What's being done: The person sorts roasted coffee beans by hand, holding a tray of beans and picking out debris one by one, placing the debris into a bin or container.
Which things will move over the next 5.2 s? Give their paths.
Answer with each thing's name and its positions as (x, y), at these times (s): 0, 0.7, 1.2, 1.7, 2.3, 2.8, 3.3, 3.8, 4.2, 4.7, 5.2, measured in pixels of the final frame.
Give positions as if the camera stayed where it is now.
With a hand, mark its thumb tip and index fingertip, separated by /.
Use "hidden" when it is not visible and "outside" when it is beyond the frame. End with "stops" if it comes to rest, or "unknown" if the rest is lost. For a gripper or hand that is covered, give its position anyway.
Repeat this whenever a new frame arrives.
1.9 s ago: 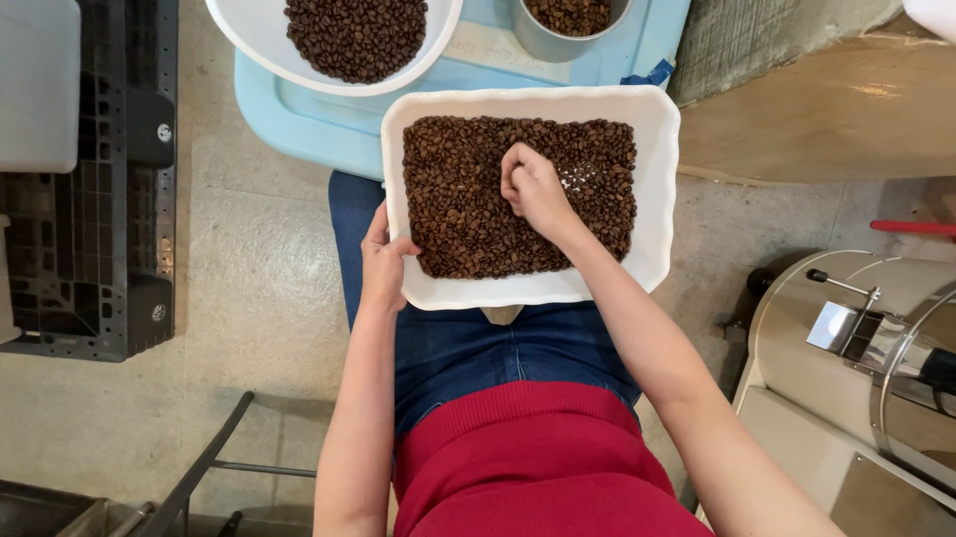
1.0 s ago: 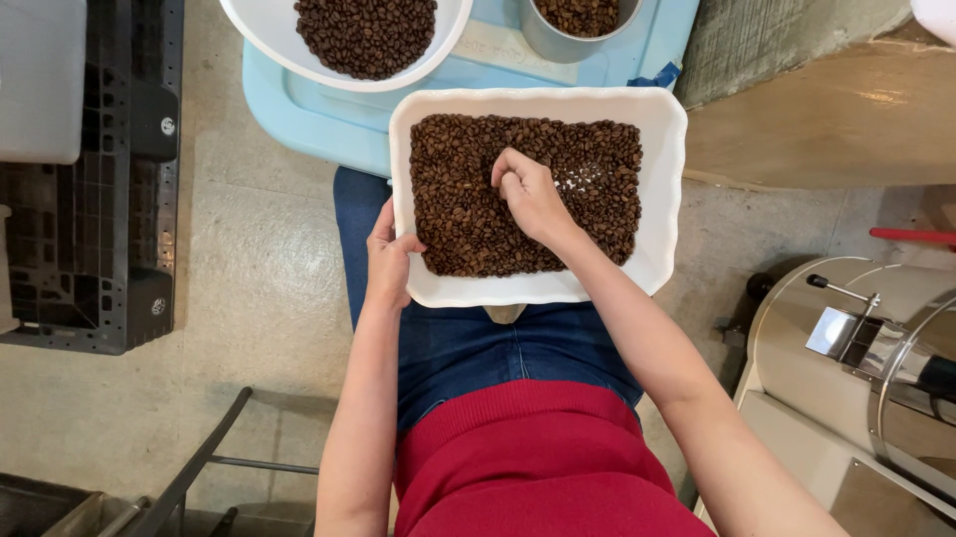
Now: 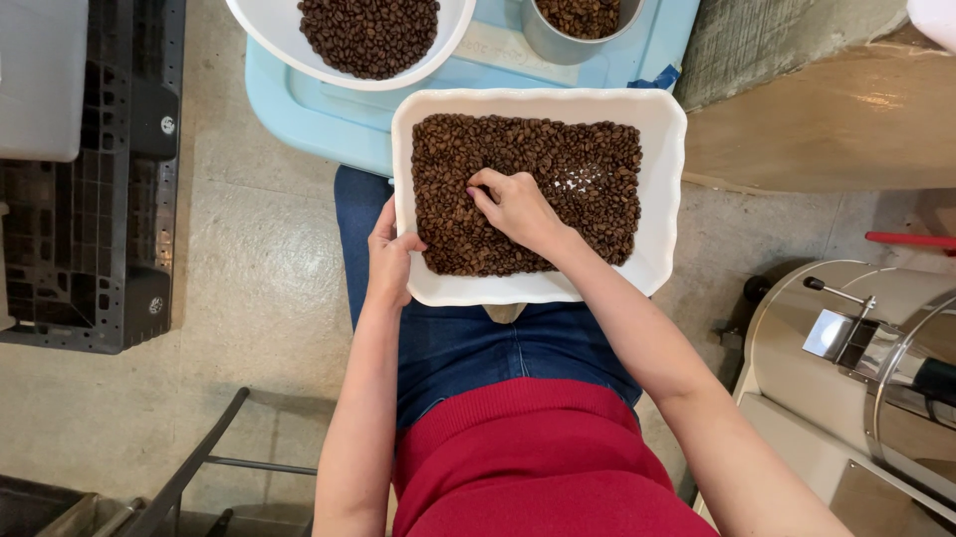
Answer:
right hand: (479, 189)/(469, 190) (476, 208)/(460, 204) (511, 191)/(492, 194) (494, 218)/(481, 210) (505, 206)/(489, 217) (481, 206)/(471, 199) (493, 192)/(485, 202) (469, 193)/(455, 188) (474, 178)/(467, 181) (448, 214)/(434, 214) (446, 214)/(438, 212)

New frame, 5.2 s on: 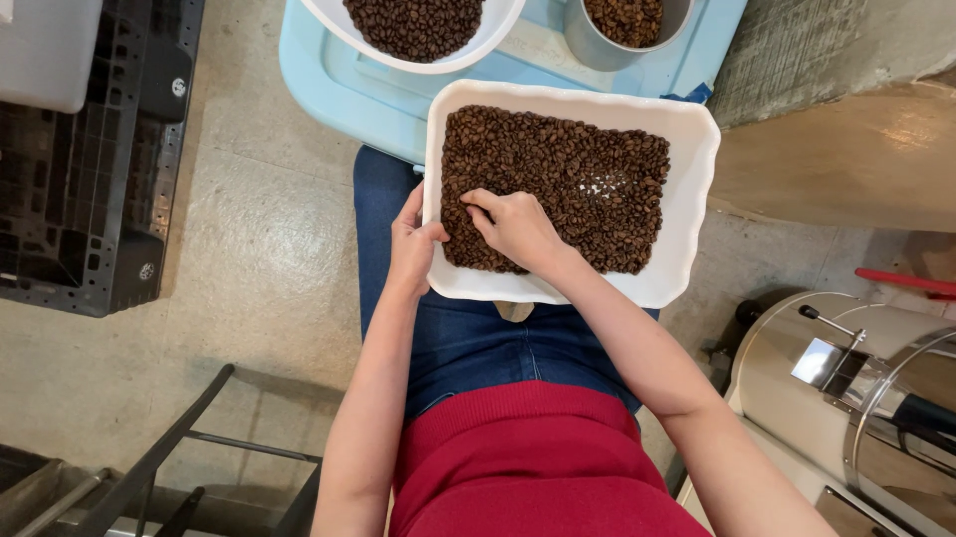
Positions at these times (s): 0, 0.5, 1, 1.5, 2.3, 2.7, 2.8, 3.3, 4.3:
right hand: (476, 208)/(468, 205) (475, 206)/(470, 204) (515, 199)/(499, 207) (473, 229)/(468, 225) (489, 229)/(484, 234) (518, 199)/(503, 212) (505, 196)/(488, 202) (476, 179)/(465, 173) (468, 179)/(465, 182)

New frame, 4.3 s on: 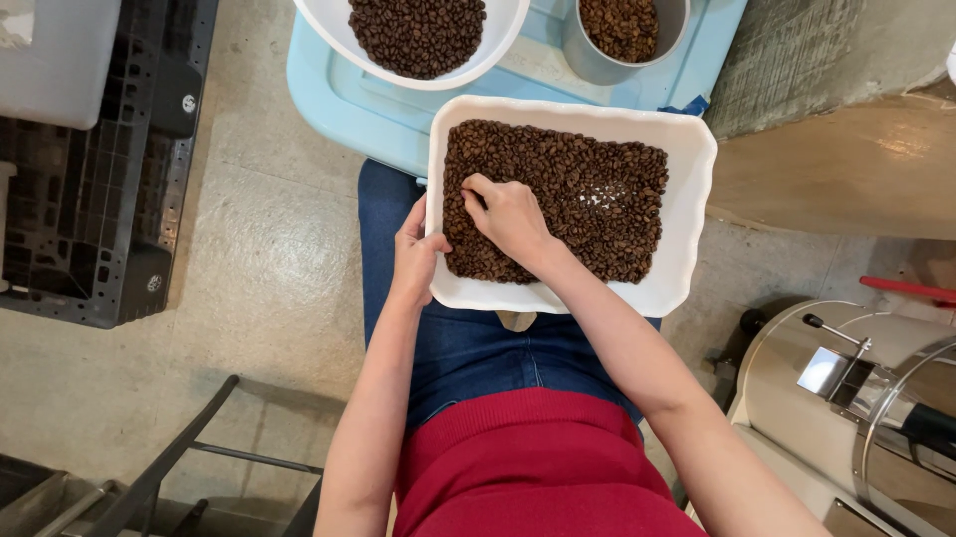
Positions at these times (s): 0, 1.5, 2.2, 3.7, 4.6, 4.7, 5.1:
left hand: (447, 251)/(439, 186) (449, 252)/(441, 186) (458, 247)/(451, 182) stops
right hand: (469, 190)/(466, 193) (523, 183)/(514, 192) (690, 22)/(656, 9) (630, 205)/(626, 198) (656, 193)/(650, 186) (648, 197)/(638, 187) (606, 199)/(596, 190)

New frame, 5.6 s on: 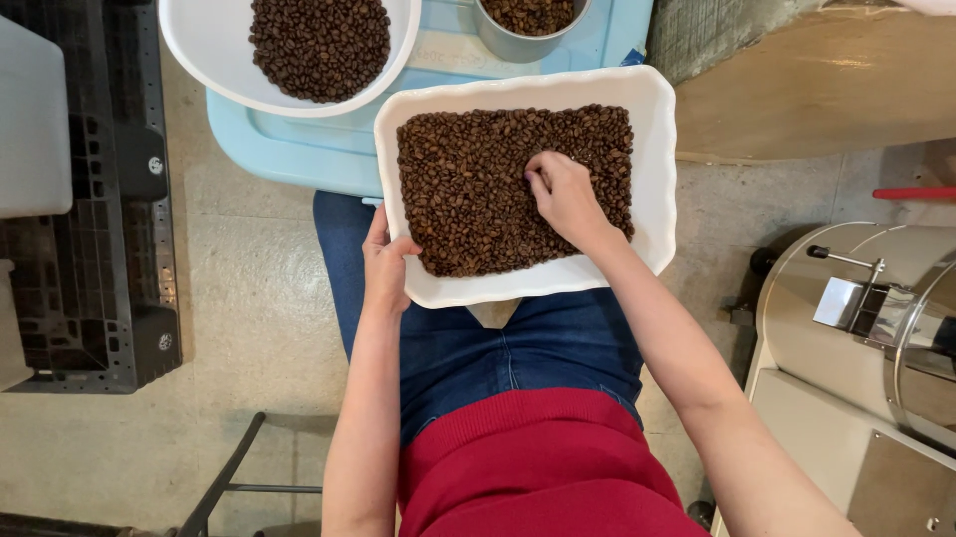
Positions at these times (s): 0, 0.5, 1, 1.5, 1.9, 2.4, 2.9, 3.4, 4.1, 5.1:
right hand: (536, 171)/(528, 171) (527, 184)/(513, 180) (522, 175)/(518, 177) (473, 178)/(460, 168) (501, 169)/(483, 176) (464, 194)/(452, 189) (493, 187)/(480, 188) (491, 202)/(474, 199) (488, 199)/(471, 207) (464, 202)/(447, 212)

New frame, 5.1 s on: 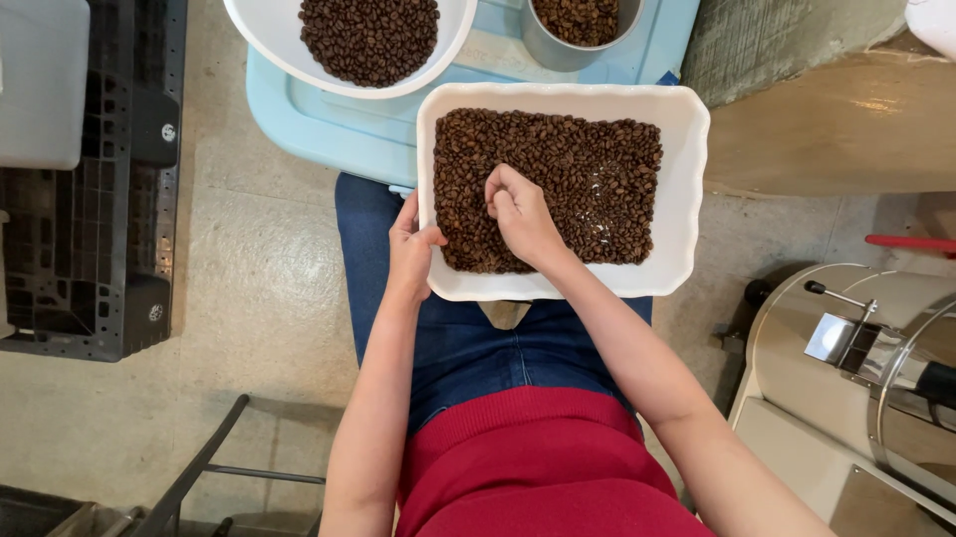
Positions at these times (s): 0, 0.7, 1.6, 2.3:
right hand: (503, 196)/(486, 204) (463, 192)/(457, 195) (494, 210)/(475, 214) (503, 262)/(496, 261)

